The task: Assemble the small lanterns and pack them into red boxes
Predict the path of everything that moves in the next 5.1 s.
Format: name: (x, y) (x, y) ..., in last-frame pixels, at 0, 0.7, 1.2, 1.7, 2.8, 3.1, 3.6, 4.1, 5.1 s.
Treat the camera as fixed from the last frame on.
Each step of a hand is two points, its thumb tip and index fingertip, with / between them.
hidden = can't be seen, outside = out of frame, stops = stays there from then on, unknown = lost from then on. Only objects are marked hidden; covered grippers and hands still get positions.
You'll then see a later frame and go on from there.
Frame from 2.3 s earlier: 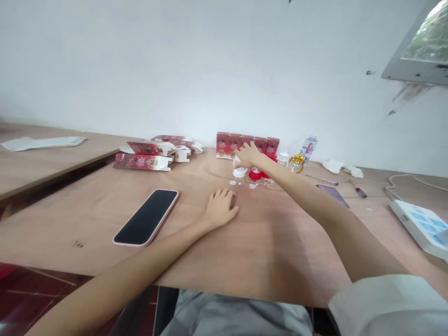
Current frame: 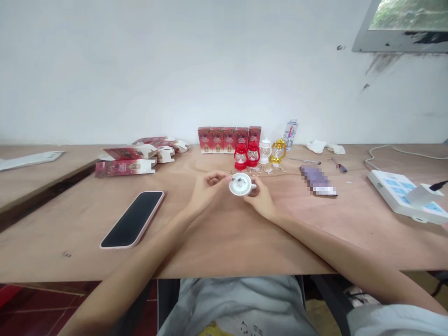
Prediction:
small white lantern: (242, 185) (242, 189) (242, 188) (241, 191) (250, 181) (249, 182) (243, 189) (243, 191) (243, 192)
left hand: (233, 177)/(231, 179) (236, 188)/(233, 192) (236, 189)/(232, 194) (233, 189)/(235, 191) (228, 172)/(229, 173) (227, 174)/(229, 174) (233, 166)/(231, 167) (236, 192)/(235, 191) (235, 193)/(235, 193)

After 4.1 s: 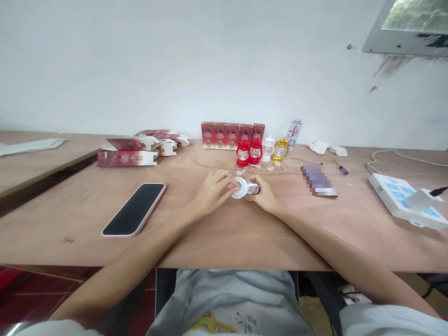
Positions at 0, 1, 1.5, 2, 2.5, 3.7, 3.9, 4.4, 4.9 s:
small white lantern: (244, 188) (244, 188) (245, 190) (245, 189) (245, 188) (245, 190) (244, 191) (253, 181) (249, 186)
left hand: (237, 187)/(236, 187) (237, 188)/(236, 188) (236, 190)/(235, 191) (236, 191)/(234, 194) (235, 187)/(237, 186) (237, 191)/(241, 192) (237, 190)/(241, 191) (237, 192)/(236, 190) (234, 178)/(234, 177)
right hand: (246, 197)/(247, 183) (248, 196)/(247, 185) (250, 197)/(247, 186) (250, 197)/(247, 186) (249, 194)/(246, 183) (249, 195)/(246, 184) (249, 195)/(246, 185) (255, 187)/(254, 179) (254, 190)/(252, 181)

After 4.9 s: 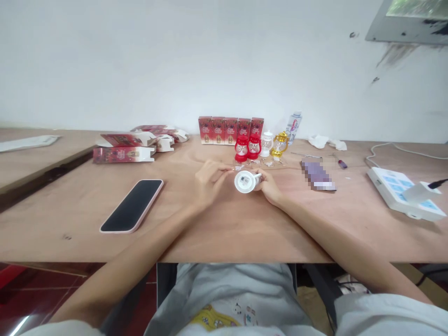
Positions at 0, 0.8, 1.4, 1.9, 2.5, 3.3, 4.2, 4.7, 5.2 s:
small white lantern: (247, 181) (256, 170) (257, 170) (254, 171) (254, 174) (253, 176) (252, 177) (247, 178) (242, 177)
left hand: (232, 173)/(232, 172) (232, 169)/(235, 168) (243, 163)/(240, 165) (251, 157)/(251, 159) (251, 172)/(248, 178) (251, 177)/(246, 181) (252, 174)/(245, 180) (252, 172)/(246, 172) (250, 180)/(247, 171)
right hand: (252, 185)/(250, 177) (254, 179)/(256, 171) (258, 176)/(259, 170) (257, 178)/(257, 170) (256, 177)/(258, 171) (256, 181)/(257, 172) (254, 182)/(257, 174) (243, 191)/(247, 176) (234, 193)/(237, 173)

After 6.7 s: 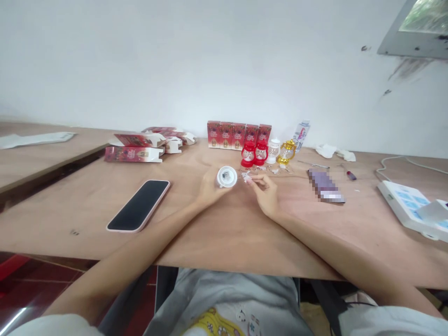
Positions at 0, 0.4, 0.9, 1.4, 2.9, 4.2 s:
small white lantern: (226, 178) (234, 185) (233, 183) (236, 187) stops
left hand: (233, 184)/(230, 169) (240, 190)/(239, 178) stops
right hand: (248, 180)/(249, 179) (246, 190)/(244, 192) (242, 193)/(237, 191) (241, 193)/(242, 199) (242, 191)/(241, 195) (244, 190)/(237, 191)

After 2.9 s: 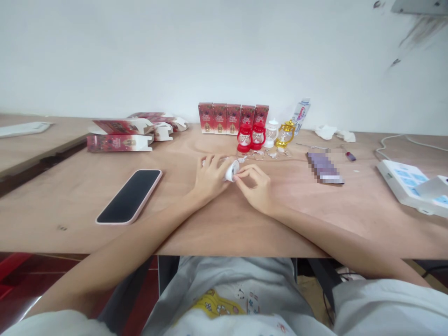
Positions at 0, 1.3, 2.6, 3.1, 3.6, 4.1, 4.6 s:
small white lantern: (231, 171) (231, 171) (232, 177) (231, 176) (227, 166) (210, 157) (216, 161)
left hand: (234, 174)/(234, 160) (236, 175)/(234, 160) (238, 179)/(238, 165) (238, 179)/(237, 164) (230, 171)/(228, 156) (213, 162)/(211, 149) (220, 165)/(218, 154)
right hand: (237, 176)/(237, 181) (240, 175)/(233, 176) (233, 180)/(242, 165) (234, 178)/(233, 179) (238, 174)/(235, 168) (229, 157)/(229, 159) (233, 150)/(229, 153)

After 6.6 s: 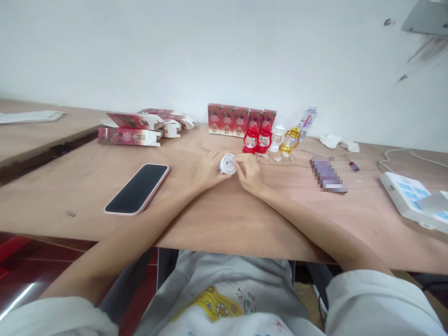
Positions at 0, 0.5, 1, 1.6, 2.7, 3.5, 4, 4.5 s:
small white lantern: (227, 164) (228, 165) (228, 166) (228, 164) (211, 151) (224, 159) stops
left hand: (232, 169)/(232, 157) (232, 170)/(233, 157) (232, 172)/(233, 158) (230, 168)/(230, 155) (200, 149)/(202, 148) (215, 153)/(219, 153) stops
right hand: (236, 163)/(231, 164) (236, 163)/(232, 165) (236, 163)/(232, 165) (235, 159)/(243, 158) (230, 186)/(226, 188) (251, 163)/(250, 165) stops

